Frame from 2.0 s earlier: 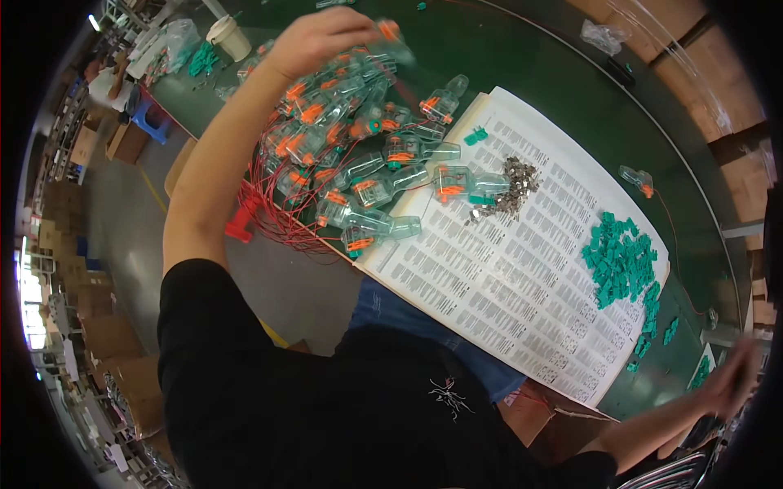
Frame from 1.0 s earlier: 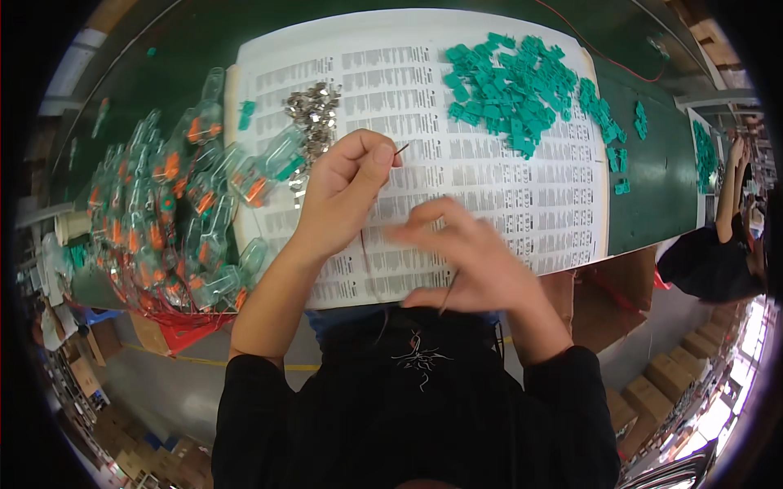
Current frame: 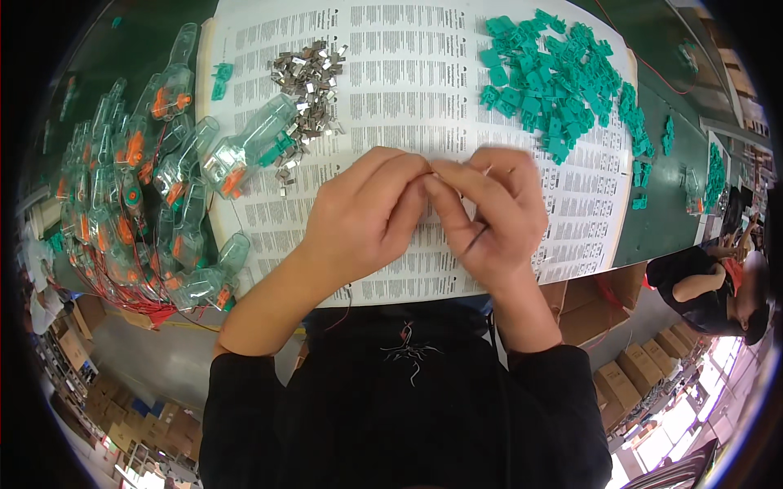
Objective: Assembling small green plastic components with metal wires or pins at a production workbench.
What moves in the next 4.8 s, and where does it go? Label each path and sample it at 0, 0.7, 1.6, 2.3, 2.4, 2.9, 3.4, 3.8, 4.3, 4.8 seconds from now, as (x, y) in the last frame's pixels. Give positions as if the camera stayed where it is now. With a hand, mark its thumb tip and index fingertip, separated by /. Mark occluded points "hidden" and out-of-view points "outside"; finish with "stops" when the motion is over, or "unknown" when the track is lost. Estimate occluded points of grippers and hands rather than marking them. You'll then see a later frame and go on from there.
small black-handled screwdriver: (477, 237) (497, 180) (489, 102) (458, 112) (460, 112) (459, 116) (463, 116) (492, 136) (486, 175) (237, 42)
thin red and black wire: (427, 174) (415, 177) (379, 140) (378, 154) (378, 156) (374, 160) (378, 164) (400, 160) (417, 166) (433, 218)
small metal contact clip: hidden hidden (432, 124) (415, 144) (417, 144) (414, 145) (416, 146) (421, 143) (429, 154) hidden
left hand: (420, 176)/(423, 163) (403, 178)/(406, 176) (384, 151)/(376, 138) (386, 162)/(375, 140) (386, 163)/(375, 141) (388, 171)/(376, 151) (390, 172)/(378, 153) (398, 166)/(388, 154) (419, 173)/(408, 166) (439, 223)/(417, 216)
right hand: (442, 173)/(449, 166) (428, 183)/(431, 175) (438, 123)/(426, 108) (432, 141)/(411, 128) (436, 140)/(415, 127) (431, 141)/(412, 129) (433, 143)/(416, 132) (419, 157)/(417, 136) (443, 157)/(454, 144) (245, 56)/(216, 50)

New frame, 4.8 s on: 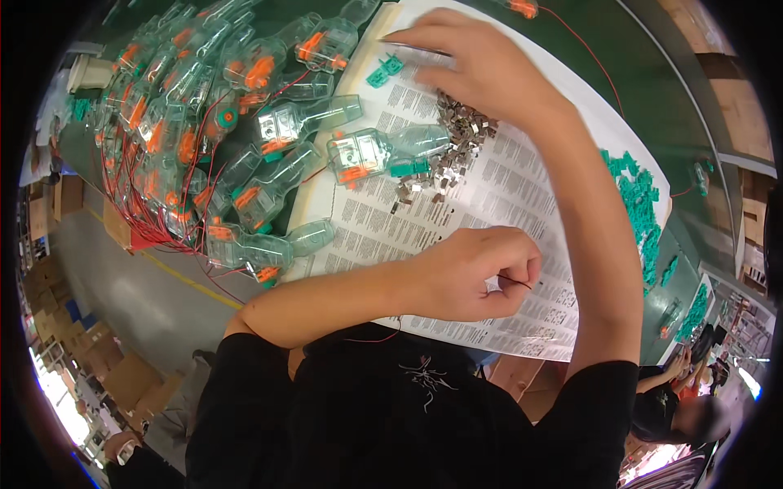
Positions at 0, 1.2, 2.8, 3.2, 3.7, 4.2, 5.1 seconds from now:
small black-handled screwdriver: (422, 49) (569, 297) (539, 259) (539, 254) (538, 220) (550, 229) (537, 248)
thin red and black wire: (516, 282) (496, 265) (498, 238) (499, 240) (491, 245) (500, 236) (499, 238)
green plastic hinged connector: (385, 71) (385, 71) (503, 222) (506, 221) stops
small metal contact clip: hidden (523, 272) (519, 237) (517, 239) hidden hidden hidden
left hand: (513, 287)/(510, 278) (498, 268)/(514, 260) (496, 240)/(498, 235) (498, 239)/(499, 236) (516, 232)/(514, 228) (505, 235)/(505, 233) (505, 239)/(506, 234)
right hand: (420, 66)/(398, 41) (520, 272)/(533, 263) (528, 248)/(529, 241) (524, 252)/(528, 245) (524, 242)/(532, 247) (552, 250)/(547, 237) (551, 262)/(547, 251)

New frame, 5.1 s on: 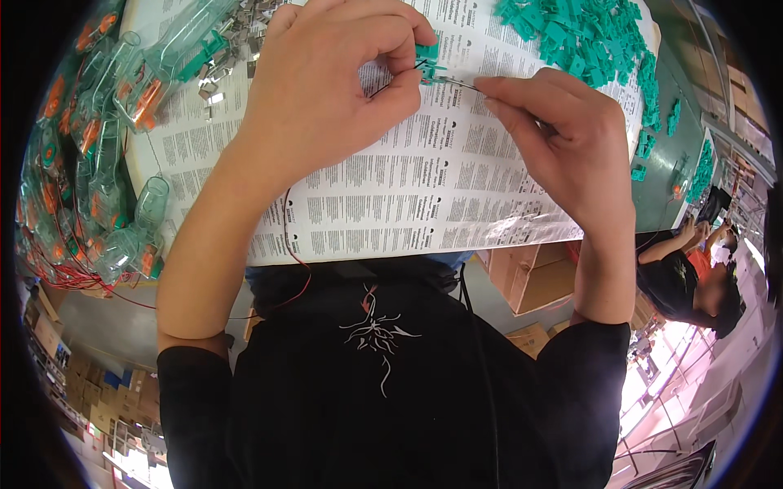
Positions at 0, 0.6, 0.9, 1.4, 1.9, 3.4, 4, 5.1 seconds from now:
small black-handled screwdriver: (471, 87) (466, 92) (461, 88) (461, 86) (454, 86) (465, 84) (465, 89) outside
thin red and black wire: (389, 84) (391, 82) (387, 83) (394, 82) (396, 76) (396, 74) (398, 75) (267, 302)
green plastic hinged connector: (427, 64) (426, 62) (426, 61) (425, 62) (425, 62) (425, 60) (428, 63) (404, 94)
left hand: (403, 84)/(395, 74) (440, 79)/(417, 72) (430, 76)/(403, 77) (422, 82)/(398, 81) (403, 76)/(390, 68) (405, 78)/(390, 73) (410, 81)/(395, 74) (389, 113)/(386, 114)
right hand: (504, 104)/(489, 87) (510, 105)/(500, 97) (504, 100)/(495, 93) (497, 109)/(495, 105) (483, 92)/(490, 89) (492, 92)/(481, 83) (490, 94)/(482, 83) outside

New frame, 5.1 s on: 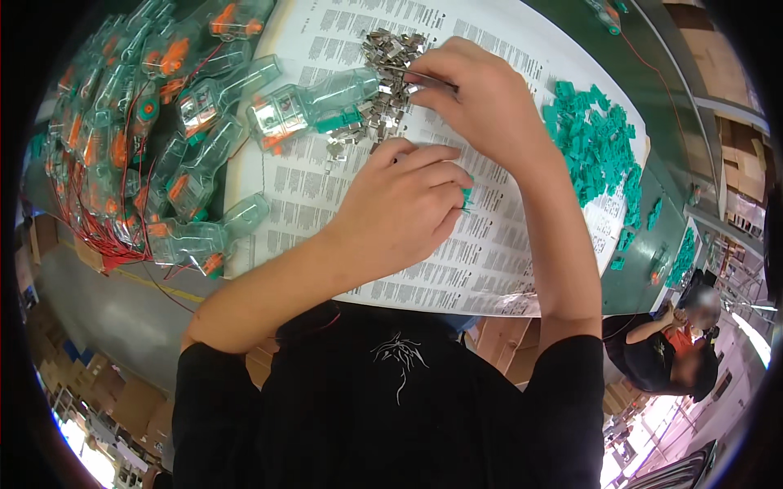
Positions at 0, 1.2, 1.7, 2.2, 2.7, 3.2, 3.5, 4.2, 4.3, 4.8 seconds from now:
small black-handled screwdriver: (438, 82) (515, 170) (499, 167) (500, 173) (488, 172) (487, 173) (486, 179) (483, 166) (486, 164) (477, 182)
thin red and black wire: (325, 325) (433, 196) (432, 197) (433, 195) (434, 200) (429, 194) (441, 182) (455, 188) (453, 186) (431, 190)
green plastic hinged connector: (466, 198) (463, 180) (463, 180) (463, 178) (463, 183) (463, 179) (463, 179) (463, 179) (463, 179) (458, 173)
small metal contact clip: hidden (488, 182) (468, 185) (466, 188) (462, 187) (461, 182) (460, 182) (465, 183) (464, 185) (457, 180)
left hand: (450, 207)/(449, 208) (440, 191)/(445, 185) (441, 192)/(444, 187) (441, 192)/(445, 186) (442, 185)/(460, 169) (444, 185)/(461, 171) (444, 183)/(458, 172) (449, 188)/(459, 180) (448, 189)/(457, 181) (439, 184)/(453, 168)
right hand: (430, 89)/(434, 83) (490, 186)/(491, 176) (475, 186)/(480, 173) (472, 193)/(475, 180) (465, 193)/(469, 183) (463, 195)/(467, 181) (463, 194)/(467, 181) (474, 185)/(472, 179) (473, 185)/(471, 180) (464, 188)/(470, 179)

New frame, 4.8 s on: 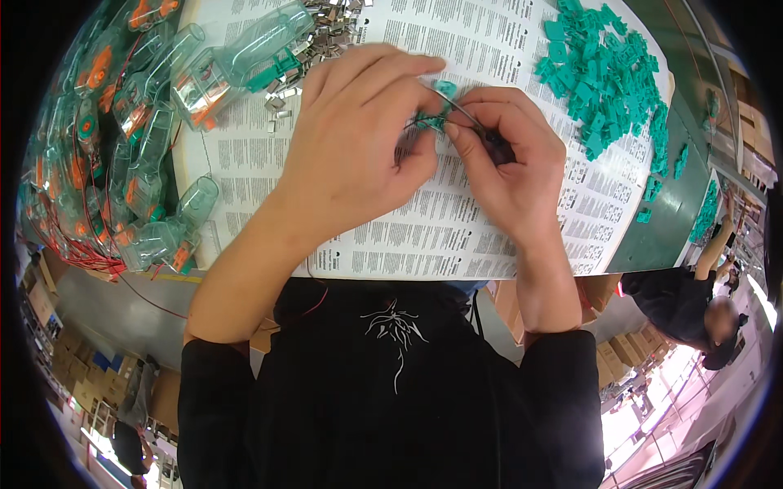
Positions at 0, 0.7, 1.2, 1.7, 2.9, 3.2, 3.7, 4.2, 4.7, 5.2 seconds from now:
small black-handled screwdriver: (471, 120) (474, 115) (464, 124) (465, 116) (476, 118) (466, 121) (461, 120) (463, 121) (478, 102) (494, 83)
thin red and black wire: (409, 134) (410, 133) (404, 137) (400, 142) (407, 142) (399, 148) (402, 147) (402, 147) (406, 140) (410, 143)
green plastic hinged connector: (438, 108) (431, 110) (433, 112) (429, 115) (433, 109) (422, 113) (427, 110) (427, 109) (430, 105) (439, 113)
left hand: (420, 126)/(434, 104) (417, 134)/(435, 70) (422, 139)/(423, 111) (442, 121)/(428, 120) (413, 128)/(411, 129) (440, 118)/(427, 122) (435, 120)/(422, 124) (435, 123)/(422, 127) (426, 113)/(418, 112) (438, 113)/(427, 116)
right hand: (455, 129)/(461, 116) (456, 126)/(462, 117) (455, 129)/(457, 118) (456, 125)/(466, 124) (514, 142)/(498, 125) (502, 138)/(485, 124) (492, 135)/(475, 122) (500, 139)/(481, 123) (495, 151)/(458, 128) (532, 82)/(514, 65)

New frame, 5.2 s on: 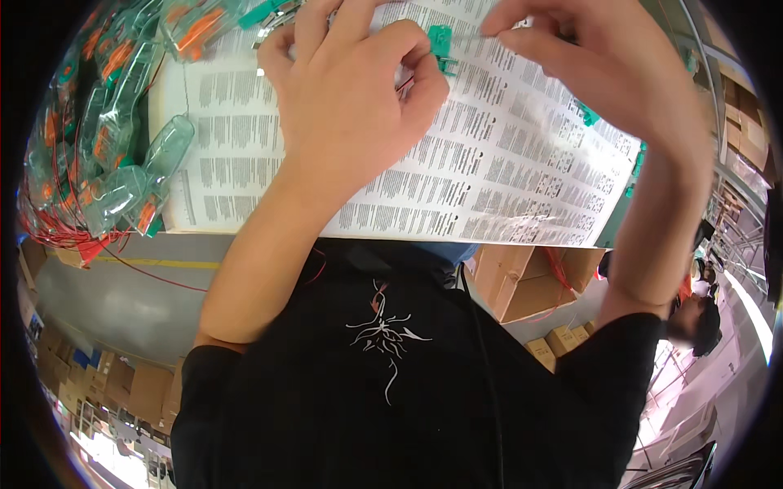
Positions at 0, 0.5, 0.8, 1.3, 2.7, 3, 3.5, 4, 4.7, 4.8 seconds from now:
small black-handled screwdriver: (492, 34) (493, 71) (439, 95) (434, 104) (486, 159) (516, 185) hidden hidden outside outside
thin red and black wire: (405, 84) (388, 89) (399, 77) (374, 72) (340, 244) (532, 137) hidden hidden hidden hidden
green plastic hinged connector: (440, 49) (423, 51) (426, 64) (424, 67) (435, 86) (513, 121) hidden hidden hidden hidden
left hand: (436, 56)/(425, 57) (399, 72)/(403, 65) (374, 73)/(380, 57) (389, 69)/(376, 63) (428, 65)/(428, 58) (450, 119)/(461, 77) unknown
right hand: (531, 35)/(513, 19) (468, 82)/(464, 60) (442, 93)/(438, 77) (447, 98)/(429, 76) (475, 102)/(482, 71) (488, 124)/(498, 107) unknown

